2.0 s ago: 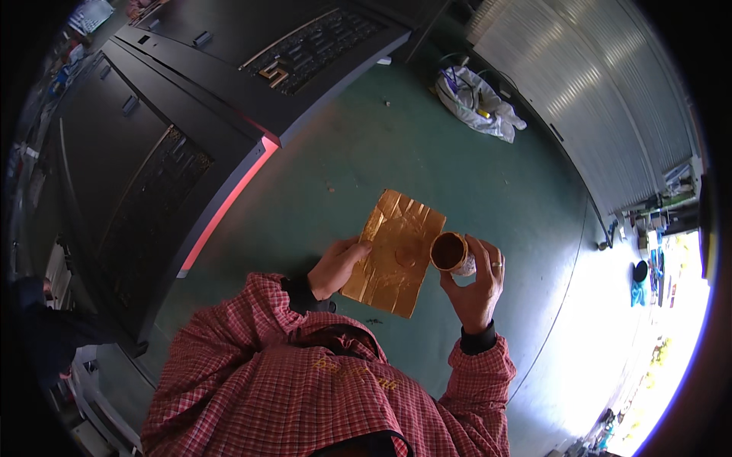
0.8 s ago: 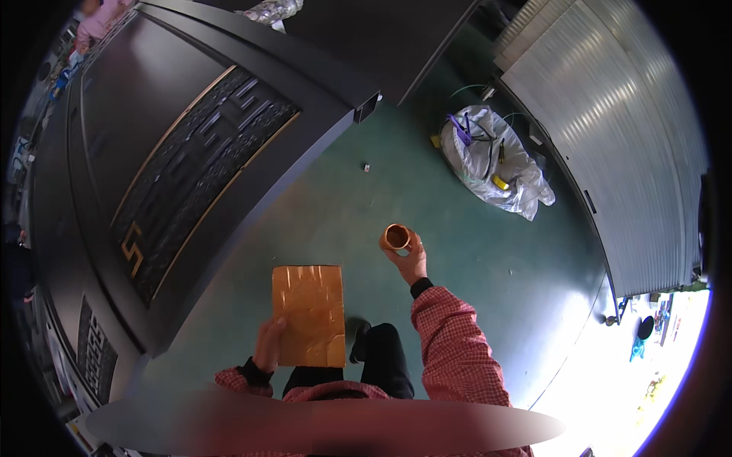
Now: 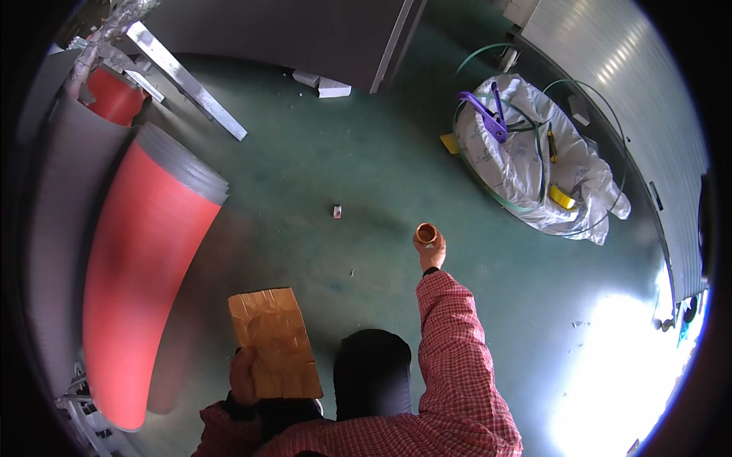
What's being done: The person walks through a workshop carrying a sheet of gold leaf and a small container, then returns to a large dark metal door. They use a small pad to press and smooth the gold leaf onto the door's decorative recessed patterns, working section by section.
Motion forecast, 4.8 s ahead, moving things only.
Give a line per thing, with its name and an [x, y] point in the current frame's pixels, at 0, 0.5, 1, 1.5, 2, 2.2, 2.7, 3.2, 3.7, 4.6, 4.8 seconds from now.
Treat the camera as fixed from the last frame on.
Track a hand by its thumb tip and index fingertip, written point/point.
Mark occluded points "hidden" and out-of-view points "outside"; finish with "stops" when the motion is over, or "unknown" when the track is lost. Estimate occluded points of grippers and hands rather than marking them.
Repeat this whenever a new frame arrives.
gold-coated rectangular sheet: [277, 343] [301, 355] outside hidden hidden hidden hidden hidden hidden hidden hidden
small cup of gold paint: [427, 235] [367, 304] stops
left hand: [243, 352]/[264, 335] [269, 364]/[289, 357] outside/[294, 440] unknown
right hand: [414, 241]/[430, 230] [382, 281]/[381, 275] [396, 386]/[397, 376] unknown

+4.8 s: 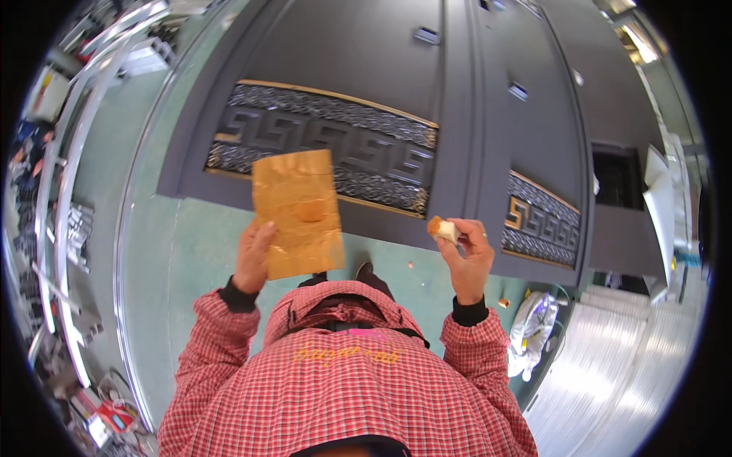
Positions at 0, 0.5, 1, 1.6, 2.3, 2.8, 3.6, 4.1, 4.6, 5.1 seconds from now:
gold-coated rectangular sheet: [299, 214] [336, 196] [344, 168] [318, 153] [280, 131] [232, 126] [173, 95] [192, 54] [279, 39] [364, 65]
small gold-stained sponge pad: [443, 230] [397, 197] [384, 171] [350, 165] [356, 173] [329, 194] [305, 236] [271, 240] [334, 202] [413, 212]
left hand: [270, 225]/[282, 210] [308, 203]/[319, 189] [315, 169]/[330, 160] [290, 146]/[307, 144] [250, 128]/[266, 127] [206, 123]/[222, 123] [151, 98]/[165, 94] [173, 51]/[184, 50] [265, 26]/[275, 32] [359, 47]/[363, 59]
right hand: [440, 239]/[447, 222] [398, 207]/[402, 188] [386, 179]/[389, 162] [352, 176]/[356, 157] [350, 178]/[367, 169] [321, 196]/[338, 195] [296, 238]/[311, 238] [264, 238]/[274, 247] [329, 198]/[336, 210] [414, 207]/[414, 220]

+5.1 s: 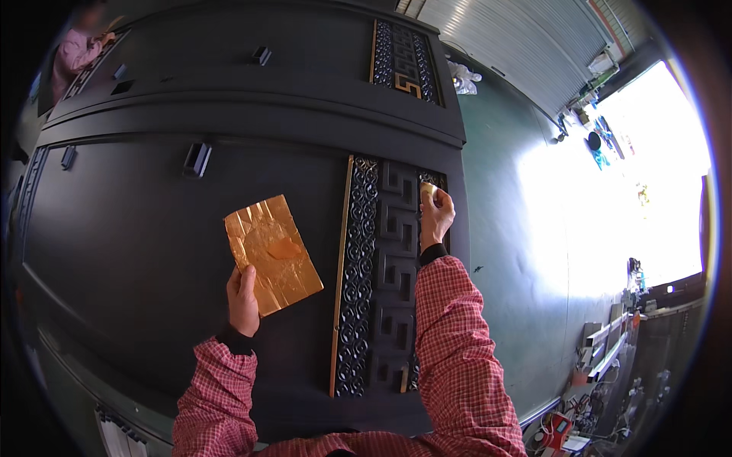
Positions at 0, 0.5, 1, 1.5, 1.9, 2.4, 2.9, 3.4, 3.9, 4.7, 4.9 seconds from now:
gold-coated rectangular sheet: [272, 254] [293, 225] stops
small gold-stained sponge pad: [429, 190] [426, 180] [427, 180] [422, 178] [414, 176] [392, 172] [390, 193] [428, 182] [425, 179] [375, 174] [381, 193]
left hand: [245, 264]/[257, 255] [268, 233]/[280, 227] stops
right hand: [427, 190]/[434, 189] [423, 180]/[431, 180] [424, 180]/[433, 182] [417, 176]/[430, 179] [410, 176]/[422, 176] [389, 174]/[400, 171] [386, 196]/[396, 192] [426, 183]/[435, 183] [422, 179]/[433, 179] [372, 175]/[383, 172] [380, 196]/[388, 193]

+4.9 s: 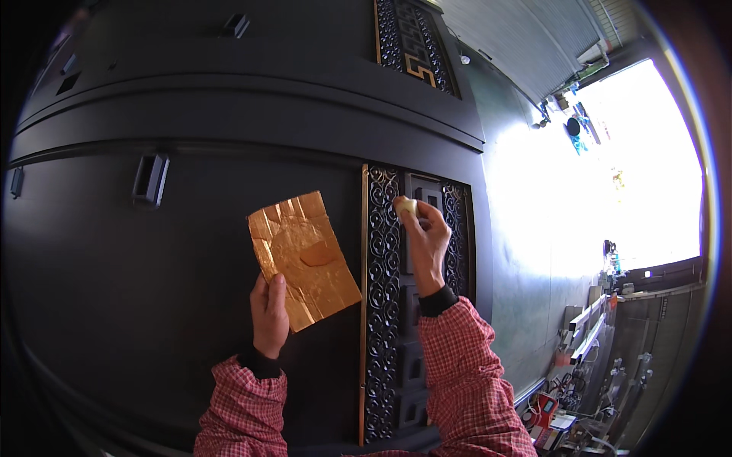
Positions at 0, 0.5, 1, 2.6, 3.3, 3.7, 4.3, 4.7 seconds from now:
gold-coated rectangular sheet: [303, 260] [306, 273] [319, 376] [502, 311] [522, 268] [517, 262] [504, 272] [505, 270]
small gold-stained sponge pad: [405, 207] [441, 282] [468, 331] [549, 223] [548, 221] [535, 215] [398, 175] [394, 175]
left hand: [277, 275]/[287, 261] [274, 288]/[284, 272] [294, 406]/[293, 382] [498, 345]/[487, 326] [528, 292]/[511, 282] [525, 283]/[508, 278] [525, 282]/[507, 287] [527, 277]/[509, 283]
right hand: [404, 212]/[411, 206] [441, 287]/[445, 275] [469, 338]/[472, 324] [548, 229]/[550, 223] [546, 212]/[550, 227] [533, 206]/[538, 221] [389, 160]/[397, 177] [385, 172]/[395, 176]

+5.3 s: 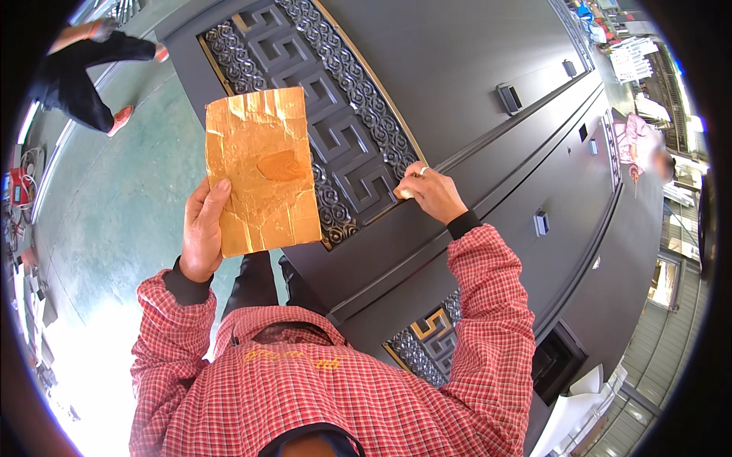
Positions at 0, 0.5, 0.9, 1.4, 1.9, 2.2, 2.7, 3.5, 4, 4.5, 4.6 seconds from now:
gold-coated rectangular sheet: [263, 171] [260, 168] [259, 169] [256, 169] [258, 167] [261, 166] [265, 165] [266, 164] [273, 166] [298, 171] [294, 168]
small gold-stained sponge pad: [404, 193] [402, 189] [400, 176] [399, 181] [394, 177] [397, 190] [400, 199] [398, 180] [407, 159] [359, 187] [363, 178]
left hand: [222, 182]/[236, 168] [219, 179]/[234, 166] [219, 181]/[235, 166] [216, 181]/[233, 166] [218, 177]/[236, 164] [220, 178]/[236, 163] [225, 175]/[242, 160] [225, 173]/[242, 160] [234, 177]/[252, 166] [256, 177]/[278, 162] [253, 174]/[276, 159]
right hand: [411, 187]/[405, 191] [411, 185]/[405, 188] [411, 176]/[404, 173] [410, 182]/[402, 178] [405, 177]/[399, 175] [404, 185]/[399, 186] [406, 193]/[403, 195] [406, 177]/[400, 176] [410, 168]/[411, 153] [367, 195]/[362, 169] [362, 194]/[357, 169]

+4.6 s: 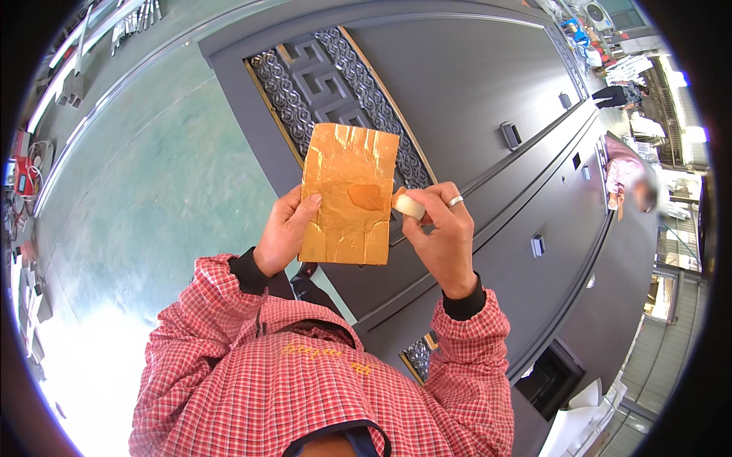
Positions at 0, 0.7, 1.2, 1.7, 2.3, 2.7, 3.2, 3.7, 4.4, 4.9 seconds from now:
gold-coated rectangular sheet: [349, 194] [295, 183] [297, 178] [295, 177] [299, 178] [303, 180] [301, 181] hidden hidden [301, 184]
small gold-stained sponge pad: [408, 206] [415, 207] [412, 206] [399, 215] [402, 226] [405, 221] [399, 227] [406, 219] [419, 219] [419, 225]
left hand: [316, 196]/[332, 185] [259, 187]/[275, 180] [261, 182]/[277, 174] [260, 182]/[276, 172] [265, 184]/[280, 174] stops
right hand: [405, 218]/[405, 199] [414, 211]/[420, 205] [408, 209]/[414, 205] [400, 217]/[403, 209] [405, 227]/[404, 217] [409, 225]/[405, 219] [401, 228]/[398, 225] [405, 225]/[401, 223] [426, 222]/[421, 214] [429, 223]/[420, 219]

